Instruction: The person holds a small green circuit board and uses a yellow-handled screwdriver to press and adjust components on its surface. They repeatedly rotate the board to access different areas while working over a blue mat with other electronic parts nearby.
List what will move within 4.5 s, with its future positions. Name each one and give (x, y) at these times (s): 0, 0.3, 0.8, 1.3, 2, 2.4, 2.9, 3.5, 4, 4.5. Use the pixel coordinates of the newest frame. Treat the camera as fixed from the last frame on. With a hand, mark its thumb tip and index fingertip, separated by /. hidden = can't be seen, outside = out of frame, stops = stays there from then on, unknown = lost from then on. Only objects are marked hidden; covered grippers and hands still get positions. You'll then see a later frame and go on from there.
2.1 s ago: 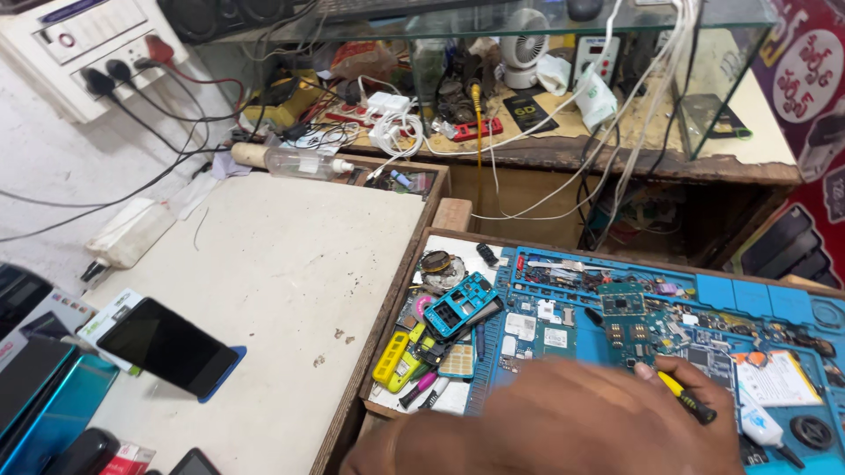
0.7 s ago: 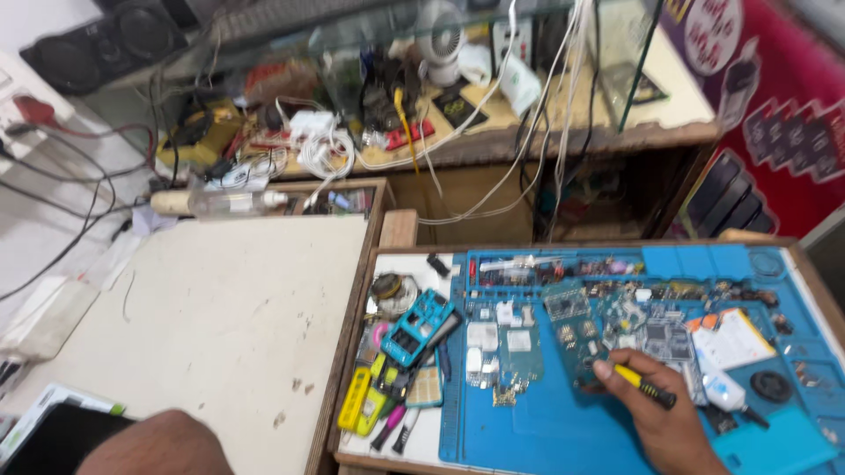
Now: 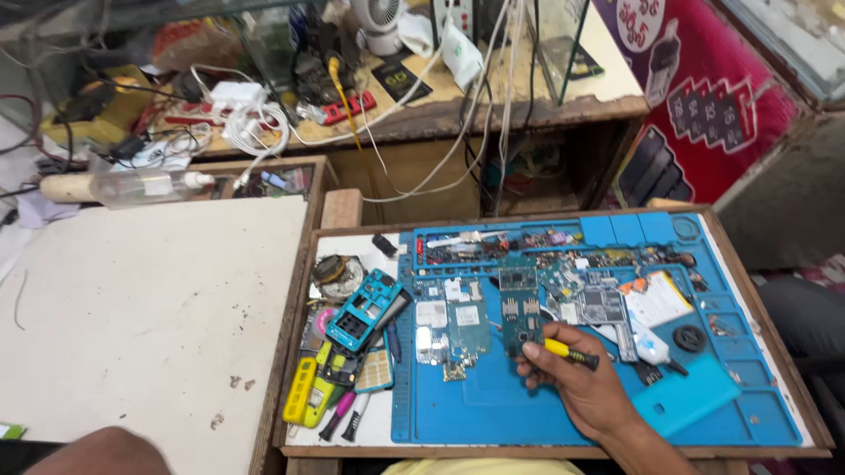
small green circuit board: (520, 311) (529, 312) (511, 319) (488, 313) (490, 329) (489, 334) (496, 334) (476, 328) (492, 333) (462, 321)
yellow-handled screwdriver: (556, 348) (560, 350) (550, 355) (563, 358) (556, 356) (551, 370) (539, 377) (551, 360) (551, 367) (551, 356)
left hand: (410, 368)/(417, 339) (393, 388)/(398, 349) (488, 318)/(499, 305) (476, 325)/(485, 319) (479, 331)/(481, 312) (481, 330)/(486, 322) (486, 331)/(490, 319) (471, 325)/(476, 315) (486, 337)/(488, 324) (447, 308)/(458, 287)
right hand: (535, 352)/(533, 346) (534, 353)/(529, 347) (525, 360)/(518, 354) (549, 360)/(541, 327) (543, 362)/(537, 324) (533, 371)/(525, 334) (526, 381)/(516, 343) (537, 365)/(533, 329) (535, 371)/(527, 335) (540, 363)/(536, 325)

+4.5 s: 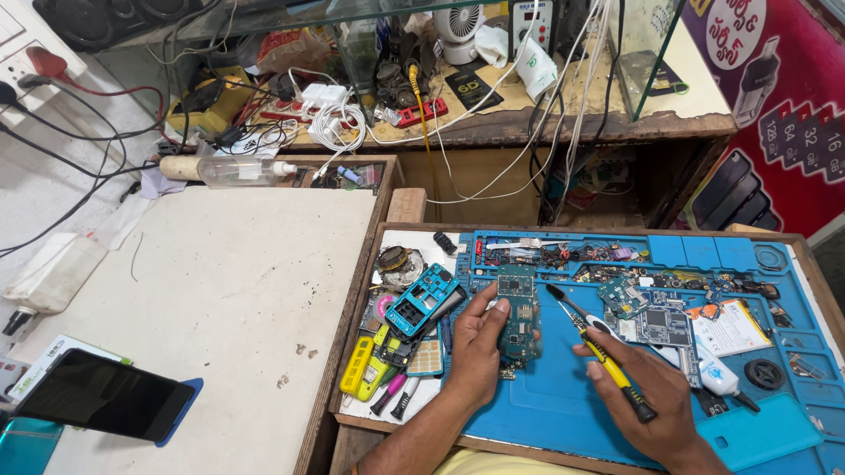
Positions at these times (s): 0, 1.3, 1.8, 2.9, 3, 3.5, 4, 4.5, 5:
small green circuit board: (518, 318) (518, 303) (516, 307) (531, 304) (532, 304) (521, 300) (518, 298) (520, 303) (523, 306)
yellow-handled screwdriver: (609, 363) (621, 362) (604, 368) (590, 383) (587, 390) (594, 386) (597, 385) (606, 384) (603, 388)
left hand: (504, 302)/(515, 284) (508, 305)/(518, 292) (528, 317)/(516, 288) (519, 315)/(528, 292) (519, 315)/(529, 292) (511, 306)/(521, 295) (506, 307)/(512, 293) (509, 309)/(519, 297) (516, 309)/(521, 301)
right hand: (595, 369)/(595, 330) (603, 362)/(593, 332) (590, 369)/(585, 336) (573, 381)/(565, 345) (569, 386)/(560, 351) (578, 382)/(569, 351) stops

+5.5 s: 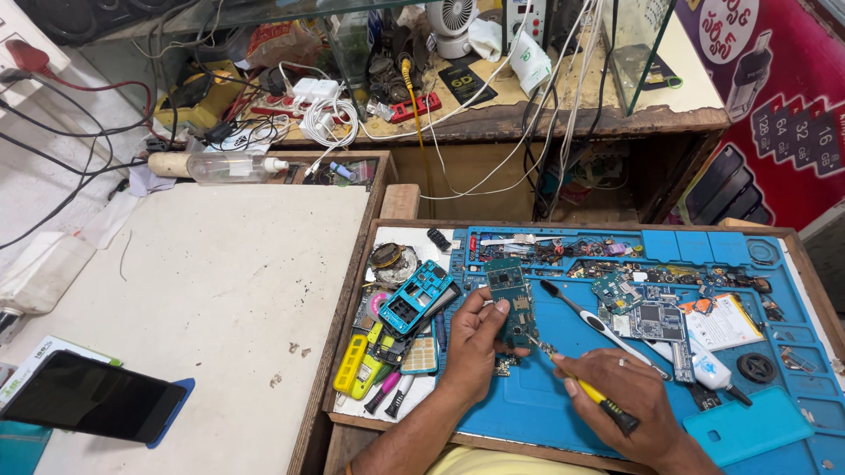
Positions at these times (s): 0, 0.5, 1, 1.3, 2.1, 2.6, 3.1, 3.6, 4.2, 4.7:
small green circuit board: (512, 302) (549, 331) stops
yellow-handled screwdriver: (589, 389) (599, 359) (595, 361) stops
left hand: (504, 303)/(512, 297) (536, 332)/(548, 319) (542, 339)/(553, 322) stops
right hand: (572, 382)/(560, 356) (576, 358)/(571, 340) (572, 360)/(572, 352) (572, 363)/(572, 357) stops

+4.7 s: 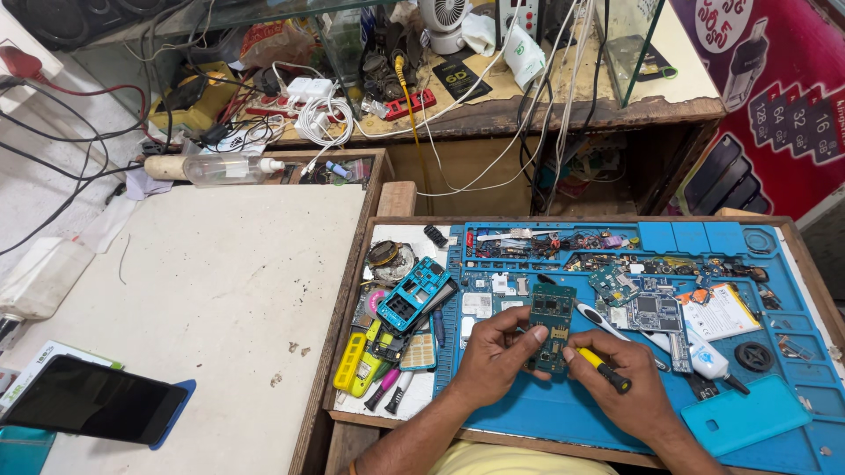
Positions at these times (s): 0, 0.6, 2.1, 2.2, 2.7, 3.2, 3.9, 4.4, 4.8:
small green circuit board: (549, 330) (546, 327) (542, 324) (538, 323) (518, 307) (526, 310) (527, 313) (535, 319) (529, 310)
yellow-handled screwdriver: (590, 358) (589, 357) (593, 356) (594, 353) (610, 354) (597, 360) (605, 364) (622, 361) (638, 357)
left hand: (539, 333)/(551, 314) (539, 330)/(549, 314) (533, 323)/(544, 315) (532, 320)/(540, 313) (523, 313)/(520, 293) (533, 325)/(535, 302) (535, 331)/(537, 302) (539, 335)/(544, 309) (526, 318)/(533, 311)
right hand: (568, 358)/(565, 352) (566, 358)/(560, 353) (569, 355)/(565, 350) (571, 353)/(565, 347) (596, 354)/(590, 326) (580, 363)/(572, 330) (587, 360)/(576, 332) (602, 352)/(589, 329) (616, 348)/(604, 326)

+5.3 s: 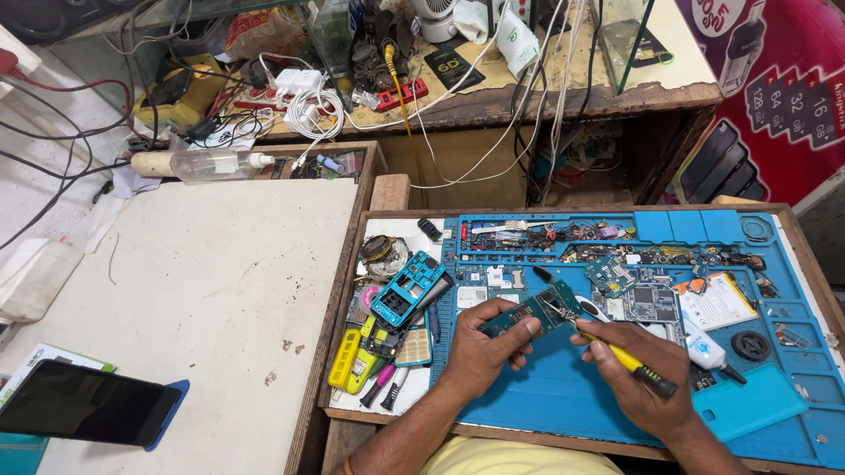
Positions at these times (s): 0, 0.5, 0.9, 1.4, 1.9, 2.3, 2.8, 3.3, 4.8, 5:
small green circuit board: (531, 315) (527, 312) (508, 297) (530, 317) (547, 345) (530, 321) (532, 320) (511, 316) (514, 317) (518, 320)
yellow-handled screwdriver: (618, 352) (630, 351) (620, 358) (628, 338) (620, 334) (610, 332) (606, 339) (582, 359) (576, 367) (580, 373)
left hand: (531, 322)/(529, 323) (530, 322)/(528, 324) (509, 305)/(510, 310) (527, 324)/(525, 329) (550, 352)/(545, 349) (518, 312)/(519, 317) (526, 324)/(526, 304) (491, 304)/(507, 286) (501, 307)/(517, 293) (501, 308)/(520, 293)
right hand: (597, 346)/(585, 322) (608, 343)/(595, 319) (601, 346)/(588, 329) (604, 331)/(599, 305) (598, 330)/(589, 323) (590, 329)/(577, 330) (581, 334)/(569, 341) (562, 362)/(560, 335) (552, 372)/(548, 354) (553, 375)/(552, 360)

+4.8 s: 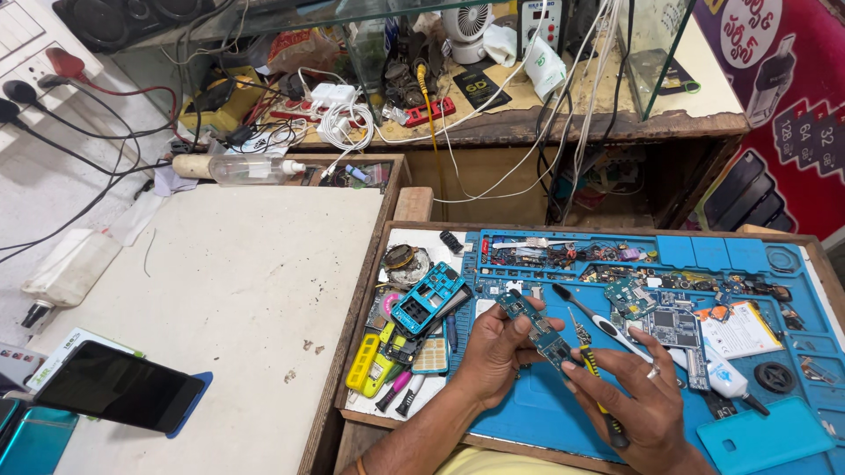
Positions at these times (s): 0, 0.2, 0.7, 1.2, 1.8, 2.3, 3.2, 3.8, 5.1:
small green circuit board: (536, 330) (540, 333) (515, 329) (507, 325) (513, 327) (536, 350) (536, 348) (525, 347) (528, 340)
yellow-handled screwdriver: (597, 383) (601, 389) (611, 381) (607, 381) (610, 390) (611, 393) (618, 390) (636, 380) (625, 373)
left hand: (523, 318)/(539, 307) (524, 320)/(542, 307) (484, 294)/(535, 286) (476, 290)/(536, 289) (485, 295)/(543, 298) (518, 311)/(572, 335) (538, 331)/(566, 331) (508, 301)/(566, 329) (506, 300)/(564, 323)
right hand: (572, 387)/(569, 368) (573, 391)/(573, 374) (575, 383)/(584, 372) (575, 383)/(582, 372) (585, 392)/(586, 364) (592, 389)/(589, 359) (596, 385)/(589, 356) (604, 367)/(605, 344) (594, 371)/(597, 347)

